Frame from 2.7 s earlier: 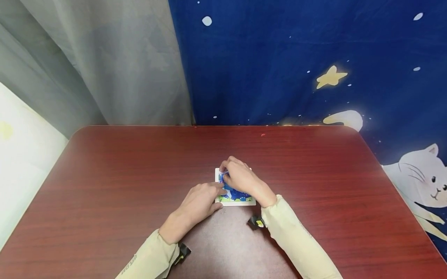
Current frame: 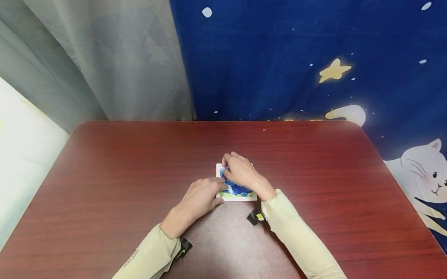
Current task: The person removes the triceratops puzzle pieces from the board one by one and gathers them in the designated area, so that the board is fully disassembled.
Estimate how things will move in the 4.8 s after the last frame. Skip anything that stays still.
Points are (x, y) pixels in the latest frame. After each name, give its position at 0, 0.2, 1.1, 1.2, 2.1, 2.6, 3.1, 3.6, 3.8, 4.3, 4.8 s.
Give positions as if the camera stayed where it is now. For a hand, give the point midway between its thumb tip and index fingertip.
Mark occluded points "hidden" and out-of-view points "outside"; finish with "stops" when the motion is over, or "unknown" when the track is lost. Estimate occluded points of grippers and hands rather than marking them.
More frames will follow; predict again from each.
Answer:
blue and white corner puzzle piece: (223, 171) (224, 171) (224, 171) (224, 171) (226, 171) (246, 161) (259, 166) stops
right hand: (221, 169) (221, 170) (222, 169) (222, 169) (220, 172) (244, 162) (257, 167) (256, 168) stops

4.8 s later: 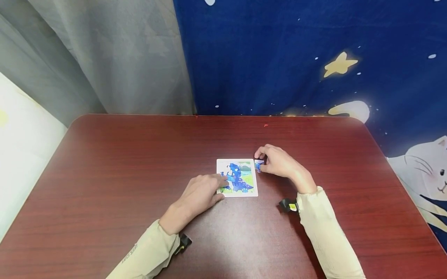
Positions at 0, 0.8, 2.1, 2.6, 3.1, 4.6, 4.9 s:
right hand: (255, 163) (256, 164) (228, 170) (227, 170) (228, 169) (230, 168) (232, 167)

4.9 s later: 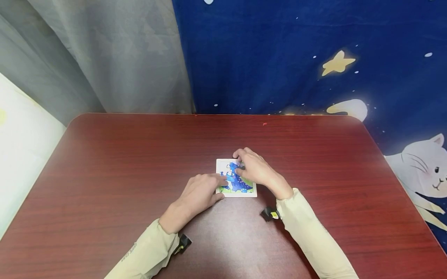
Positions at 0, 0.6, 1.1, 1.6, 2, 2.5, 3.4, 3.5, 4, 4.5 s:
blue and white edge puzzle piece: (235, 166) (235, 166) (235, 166) (234, 166) (235, 166) (236, 166) (273, 157) (273, 158) stops
right hand: (231, 165) (236, 165) (236, 164) (235, 164) (235, 165) (238, 163) (274, 157) (275, 158) stops

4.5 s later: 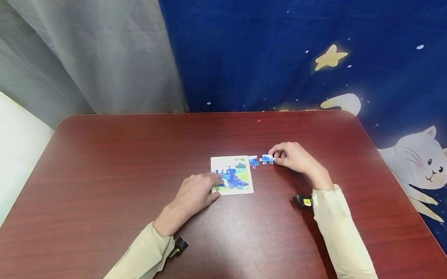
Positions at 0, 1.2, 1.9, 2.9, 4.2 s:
right hand: (270, 158) (269, 158) (264, 161) (263, 158) (235, 168)

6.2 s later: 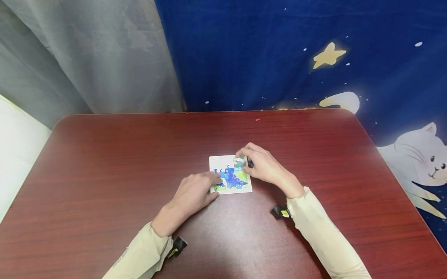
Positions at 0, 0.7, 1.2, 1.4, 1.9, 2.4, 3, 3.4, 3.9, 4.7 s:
green and teal corner puzzle piece: (240, 162) (239, 162) (241, 162) (246, 156) (270, 146) (277, 153) (279, 157) stops
right hand: (236, 163) (238, 162) (240, 161) (245, 156) (269, 147) (276, 152) (279, 157) stops

